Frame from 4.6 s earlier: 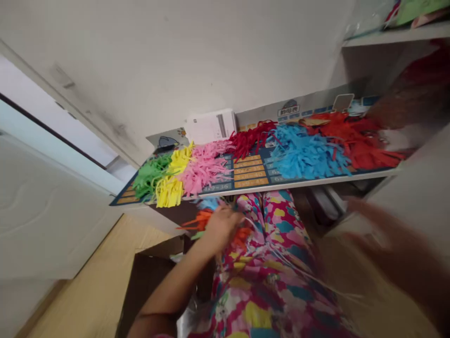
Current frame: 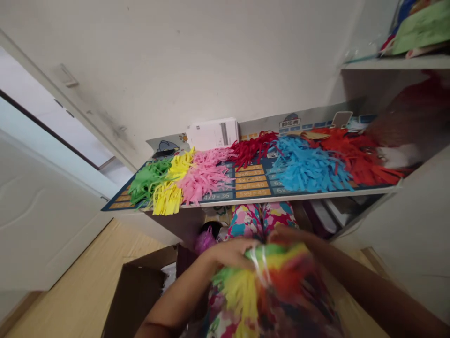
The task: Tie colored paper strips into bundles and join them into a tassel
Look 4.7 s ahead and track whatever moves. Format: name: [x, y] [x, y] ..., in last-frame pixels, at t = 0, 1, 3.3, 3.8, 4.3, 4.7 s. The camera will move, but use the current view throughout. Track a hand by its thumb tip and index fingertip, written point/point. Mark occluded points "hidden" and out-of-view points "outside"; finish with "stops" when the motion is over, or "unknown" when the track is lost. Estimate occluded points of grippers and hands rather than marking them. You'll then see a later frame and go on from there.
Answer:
multicolored paper tassel bundle: [264, 272] [258, 176] [262, 173] stops
white cardboard packaging sleeve: [213, 135] [213, 135] [206, 135] [196, 119] [224, 213] [261, 233]
left hand: [256, 266]/[258, 257] [247, 184]/[237, 175] unknown

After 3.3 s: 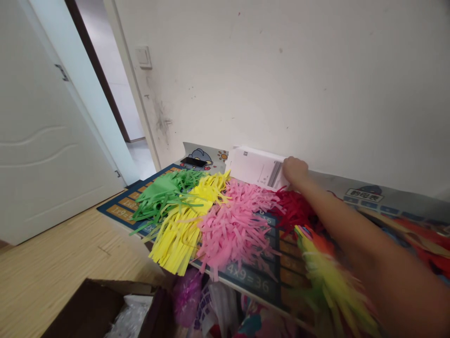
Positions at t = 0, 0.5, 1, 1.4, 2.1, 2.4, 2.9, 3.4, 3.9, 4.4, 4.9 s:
white cardboard packaging sleeve: [257, 168] [261, 150] outside outside outside hidden outside outside hidden hidden hidden
right hand: [282, 166]/[286, 164] [293, 157]/[292, 159] unknown

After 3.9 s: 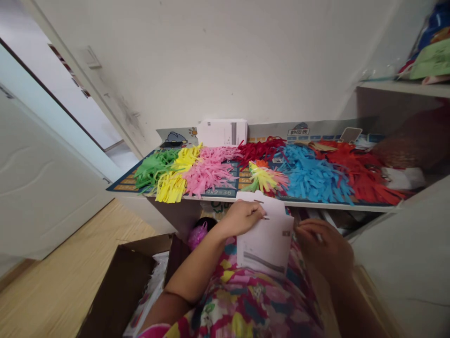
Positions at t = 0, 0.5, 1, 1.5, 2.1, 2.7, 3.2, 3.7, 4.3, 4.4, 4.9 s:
white cardboard packaging sleeve: [264, 235] [264, 234] [238, 222] [232, 234] [224, 238] [226, 239] [224, 239] [225, 236] [253, 249] [248, 254] [257, 260]
left hand: [264, 210]/[266, 219] [266, 212]/[264, 222] [235, 206]/[218, 223] [212, 234]/[214, 234] [205, 239]/[206, 240] [208, 243]/[207, 242] [201, 227]/[205, 236] [209, 243]/[212, 245] [251, 300]/[254, 276] [255, 318]/[271, 268] [263, 317]/[286, 262]
right hand: [295, 229]/[294, 229] [301, 229]/[302, 224] [249, 249]/[238, 232] [220, 245]/[216, 235] [217, 238]/[217, 244] [215, 247]/[218, 239] [217, 247]/[217, 240] [224, 242]/[226, 230] [259, 267]/[252, 227] [264, 265]/[252, 231] [269, 260]/[268, 247]

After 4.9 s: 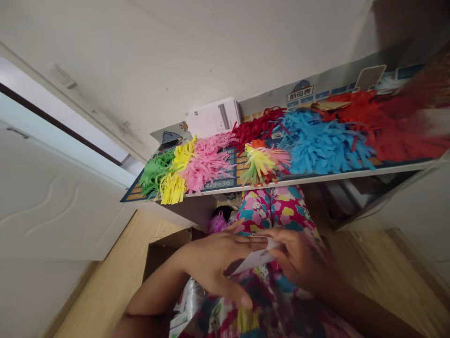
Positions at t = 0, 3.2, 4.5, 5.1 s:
white cardboard packaging sleeve: [253, 255] [258, 226] [255, 233] [253, 243]
left hand: [255, 321]/[282, 258] [269, 242]/[244, 214] [236, 235]/[239, 228] [217, 247]/[218, 245]

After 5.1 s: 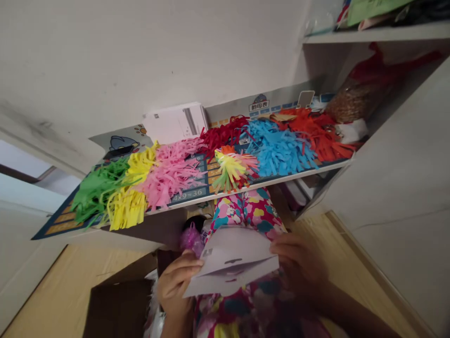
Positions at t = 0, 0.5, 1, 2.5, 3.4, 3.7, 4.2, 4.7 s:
white cardboard packaging sleeve: [236, 258] [246, 265] [247, 240] [241, 227] [238, 226] [235, 227] [167, 265] [305, 183]
left hand: [195, 273]/[196, 271] [206, 284]/[210, 280] [233, 288]/[232, 271] [243, 265]/[237, 274] [237, 254]/[227, 255] [233, 255]/[230, 266] [196, 315]/[195, 316] [231, 221]/[239, 228]
right hand: [281, 253]/[270, 250] [295, 264]/[283, 263] [273, 274]/[277, 266] [255, 256]/[274, 265] [250, 244]/[262, 245] [254, 244]/[260, 246] [222, 279]/[240, 287] [242, 230]/[236, 243]

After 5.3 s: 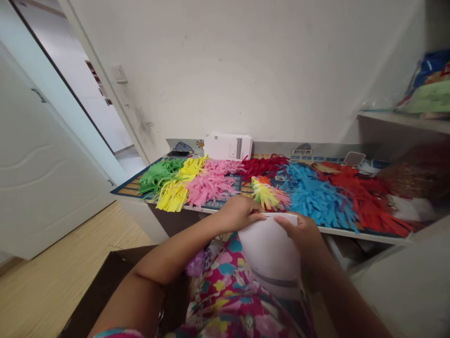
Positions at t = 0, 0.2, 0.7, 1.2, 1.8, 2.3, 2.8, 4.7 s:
white cardboard packaging sleeve: [271, 253] [269, 248] [267, 250] [268, 255] [268, 253] [269, 249] [278, 254] [261, 240]
brown paper sheet: [328, 168] [328, 168] [328, 168] [328, 168] [328, 168] [328, 168] [328, 168] [335, 143]
left hand: [269, 221]/[263, 220] [258, 215]/[252, 219] [255, 212]/[256, 222] [254, 218]/[258, 227] [260, 220]/[260, 224] [255, 218]/[252, 219] [250, 223]/[246, 223] [249, 234]/[242, 245]
right hand: [276, 215]/[275, 220] [282, 216]/[281, 222] [284, 221]/[284, 222] [286, 230]/[289, 230] [280, 228]/[275, 225] [283, 229]/[284, 243] [288, 229]/[297, 251] [360, 141]/[360, 145]

